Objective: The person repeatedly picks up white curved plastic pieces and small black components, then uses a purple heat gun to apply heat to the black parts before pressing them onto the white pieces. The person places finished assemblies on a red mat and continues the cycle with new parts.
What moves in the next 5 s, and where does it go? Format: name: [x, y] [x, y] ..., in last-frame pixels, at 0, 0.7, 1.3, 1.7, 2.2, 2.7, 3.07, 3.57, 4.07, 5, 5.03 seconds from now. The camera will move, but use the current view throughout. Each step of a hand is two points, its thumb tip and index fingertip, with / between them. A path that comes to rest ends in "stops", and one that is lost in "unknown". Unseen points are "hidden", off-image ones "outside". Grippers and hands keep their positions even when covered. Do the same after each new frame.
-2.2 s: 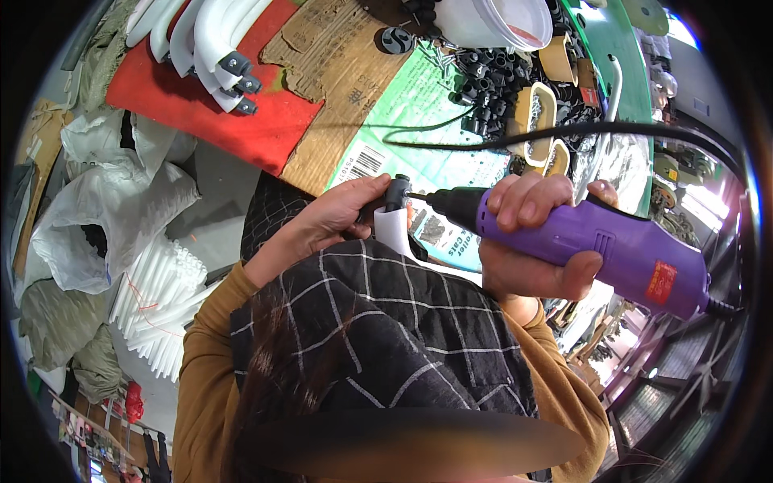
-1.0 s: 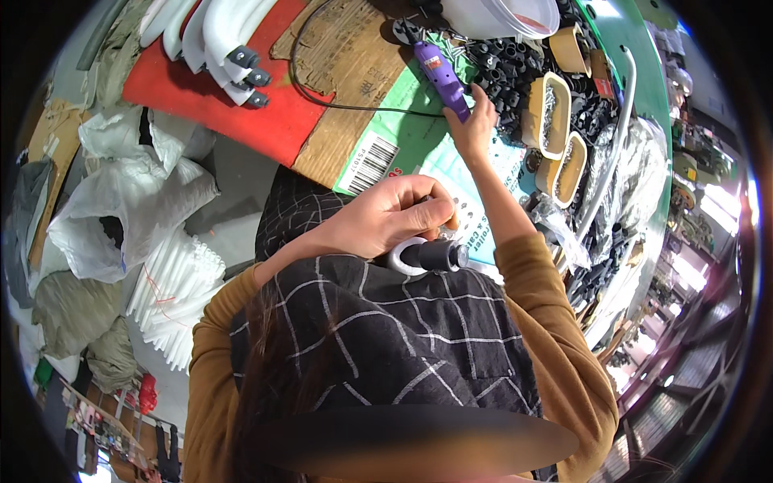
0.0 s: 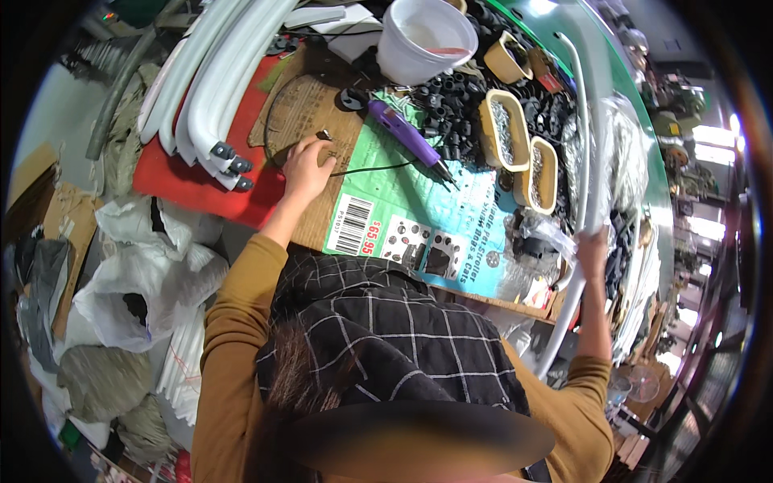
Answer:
white curved tube: [593, 217] [465, 227] [458, 229] [463, 233] [443, 238] [356, 196] [354, 198] [343, 204] [445, 238] [429, 224] [429, 224]
black plastic end connector: hidden hidden [424, 140] [333, 229] [343, 224] [347, 217] [344, 219] [335, 225] stops
left hand: [331, 161]/[327, 140] [350, 210]/[339, 208] [354, 220]/[344, 213] [347, 233]/[333, 223] [357, 226]/[339, 214] [360, 218]/[345, 218] [357, 219]/[341, 217] [347, 222]/[331, 224] [339, 226]/[324, 228] stops
right hand: [584, 234]/[592, 224] [488, 243]/[494, 226] [420, 152]/[422, 134] [368, 201]/[370, 181] [365, 205]/[356, 188] [367, 198]/[363, 180] [365, 202]/[362, 182] [353, 211]/[350, 190] [422, 125]/[421, 124] [345, 220]/[344, 212] [345, 221]/[343, 212]

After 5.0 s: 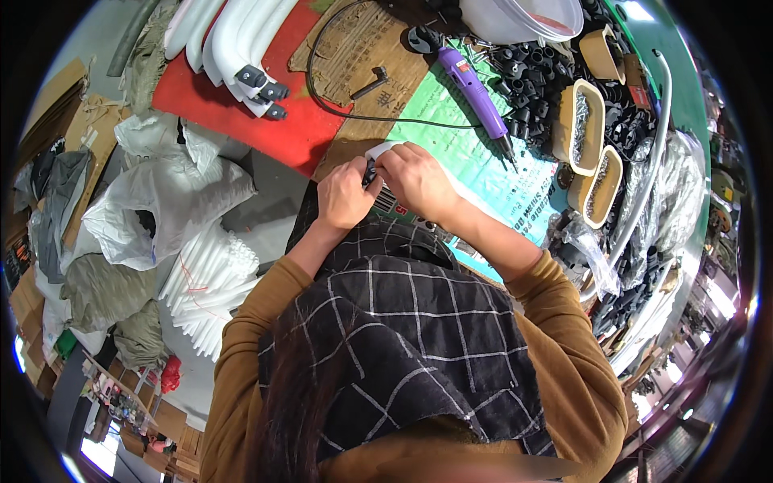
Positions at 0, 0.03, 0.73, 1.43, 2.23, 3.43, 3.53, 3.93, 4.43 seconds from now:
white curved tube: [476, 203] [476, 203] [462, 190] [461, 190] [462, 188] [462, 188] [462, 188] [466, 187] [388, 146]
black plastic end connector: [368, 173] [369, 173] [371, 178] [377, 163] [375, 165] [378, 161] [378, 161] [378, 162] [383, 156]
left hand: [379, 178]/[364, 172] [379, 178]/[364, 172] [382, 176]/[369, 172] [386, 170]/[371, 166] stops
right hand: [385, 174]/[386, 165] [385, 175]/[385, 165] [377, 171]/[379, 164] [393, 134]/[398, 143] [381, 154]/[386, 154] [390, 146]/[397, 147] [388, 151]/[393, 150] [386, 161]/[388, 153] [385, 163]/[392, 154]

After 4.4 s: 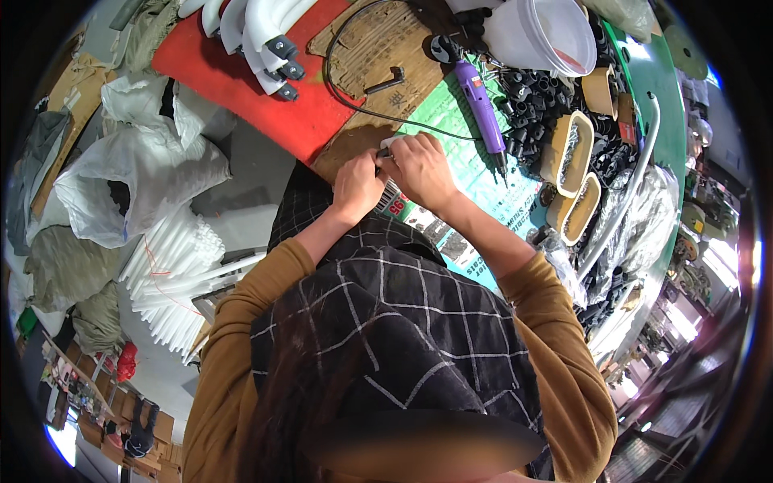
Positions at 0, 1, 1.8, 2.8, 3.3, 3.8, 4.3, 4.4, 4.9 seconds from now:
purple electric screwdriver: [482, 109] [480, 108] [529, 133] [504, 134] [497, 130] [454, 81] [446, 93] stops
white curved tube: [391, 145] [476, 221] [454, 194] [397, 140] [395, 141] [465, 219] stops
L-shaped socket wrench: [386, 82] [386, 82] [386, 82] [386, 82] [386, 82] [386, 82] [384, 55] [372, 56] [368, 94]
black plastic end connector: [383, 155] [385, 153] [382, 154] [382, 154] [383, 157] [374, 162] [365, 168] stops
left hand: [389, 167]/[377, 164] [398, 158]/[383, 155] [392, 155]/[380, 157] [394, 156]/[383, 158] [392, 167]/[384, 156] [383, 143]/[373, 131] [387, 62]/[377, 59] [372, 51]/[367, 51] [382, 88]/[384, 94]
right hand: [388, 162]/[396, 154] [461, 127]/[475, 124] [490, 120]/[514, 103] [454, 128]/[480, 102] [447, 125]/[470, 101] [445, 108]/[475, 87] [484, 90]/[488, 91] [495, 83]/[496, 84] [416, 21]/[422, 17]

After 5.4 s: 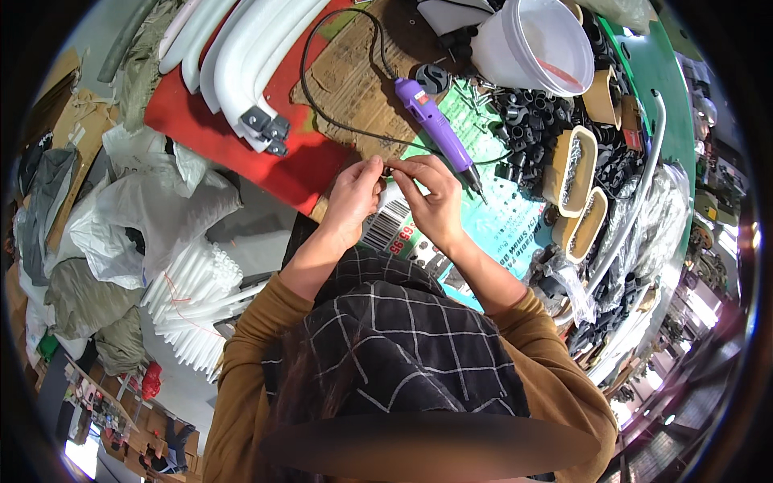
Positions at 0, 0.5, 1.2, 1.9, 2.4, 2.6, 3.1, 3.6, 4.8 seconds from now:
purple electric screwdriver: [437, 128] [437, 128] [437, 128] [437, 128] [435, 122] [440, 112] [485, 188] [476, 194] [481, 149]
white curved tube: [396, 192] [396, 192] [455, 229] [459, 257] [467, 247] [470, 251] [446, 232] [440, 227] [472, 258]
L-shaped socket wrench: [378, 181] [379, 216] [352, 219] [382, 227] [369, 222] [367, 223] [364, 223] [363, 224] hidden
black plastic end connector: hidden hidden hidden [406, 198] [391, 196] [390, 197] [385, 199] [385, 199] [371, 205]
left hand: [376, 154]/[383, 173] [379, 180]/[387, 197] [348, 197]/[362, 208] [382, 197]/[403, 207] [372, 193]/[389, 197] [372, 192]/[389, 200] [370, 195]/[385, 208] [370, 195]/[386, 205] [389, 171]/[382, 146]
right hand: [397, 174]/[395, 161] [393, 195]/[392, 186] [372, 197]/[390, 175] [408, 181]/[399, 179] [426, 151]/[451, 123] [440, 142]/[460, 110] [467, 174]/[478, 143] [449, 189]/[463, 151] [477, 171]/[502, 158]

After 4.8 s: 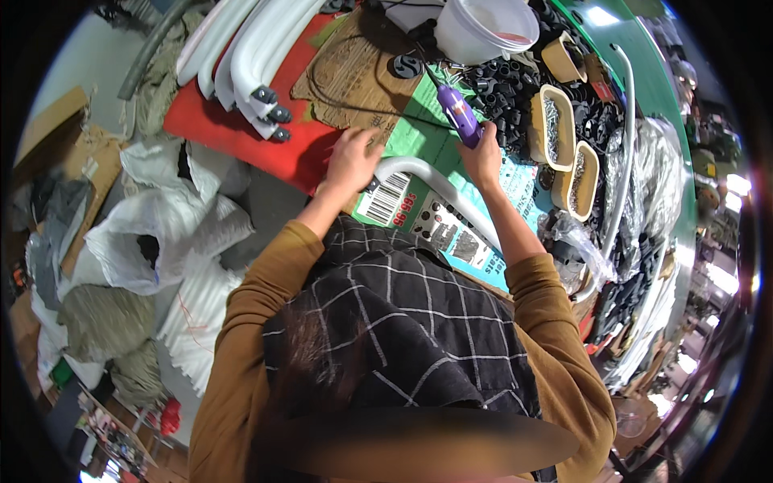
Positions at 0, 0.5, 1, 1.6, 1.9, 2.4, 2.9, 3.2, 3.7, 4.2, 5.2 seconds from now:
purple electric screwdriver: [461, 118] [476, 139] stops
white curved tube: [473, 216] [507, 240] outside outside outside outside outside outside hidden hidden hidden
white curved tube: [627, 169] [627, 169] [627, 169] [627, 169] [627, 169] [623, 176] [641, 186] [635, 181] [541, 275] [512, 283] [496, 250]
black plastic end connector: [371, 184] [321, 187] [249, 195] [230, 104] hidden hidden hidden hidden hidden hidden hidden
left hand: [383, 150]/[374, 130] [399, 187]/[392, 160] [273, 104]/[261, 72] [243, 35]/[239, 29] [238, 40]/[224, 30] [235, 52]/[234, 41] [326, 39]/[327, 29] outside [339, 0]/[351, 32] [382, 147]/[381, 154] [454, 181]/[447, 154]
right hand: [463, 142]/[483, 126] [535, 254]/[522, 241] [373, 89]/[407, 49] [447, 182]/[445, 177] [482, 205]/[484, 201] [603, 201]/[608, 204] [631, 197]/[639, 202] [620, 242]/[631, 241] [525, 289]/[537, 278] [521, 307]/[531, 299] [474, 151]/[479, 157]

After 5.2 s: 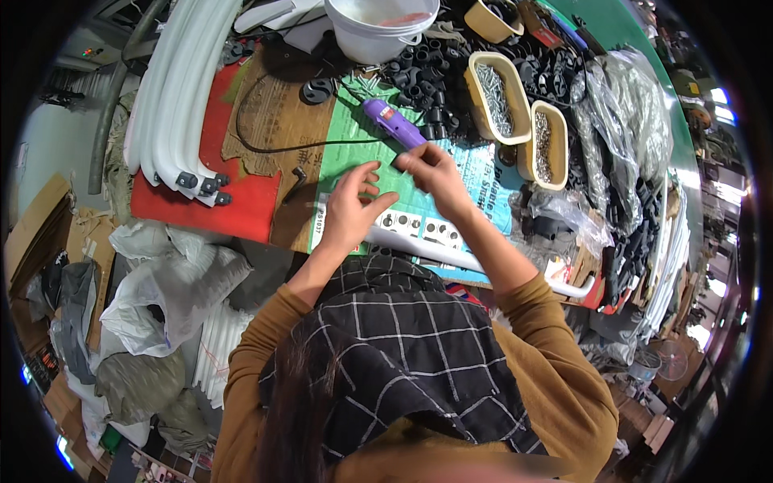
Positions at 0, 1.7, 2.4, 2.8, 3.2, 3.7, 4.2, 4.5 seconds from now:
white curved tube: [453, 256] [471, 287] [461, 306] [460, 305] [461, 306] [463, 305] [462, 286] [462, 283]
black plastic end connector: [401, 162] [369, 185] [359, 237] [363, 240] [360, 242] [359, 241] [353, 217] [351, 217]
left hand: [390, 197]/[376, 170] [357, 202]/[368, 203] [347, 210]/[368, 240] [351, 214]/[367, 248] [350, 211]/[371, 253] [348, 214]/[367, 251] [367, 230]/[365, 215] [364, 230]/[360, 220]
right hand: [402, 158]/[412, 161] [362, 251]/[376, 232] [353, 303]/[376, 291] [359, 300]/[377, 285] [365, 307]/[375, 288] [361, 303]/[369, 283] [451, 161]/[456, 161] [479, 112]/[483, 113]

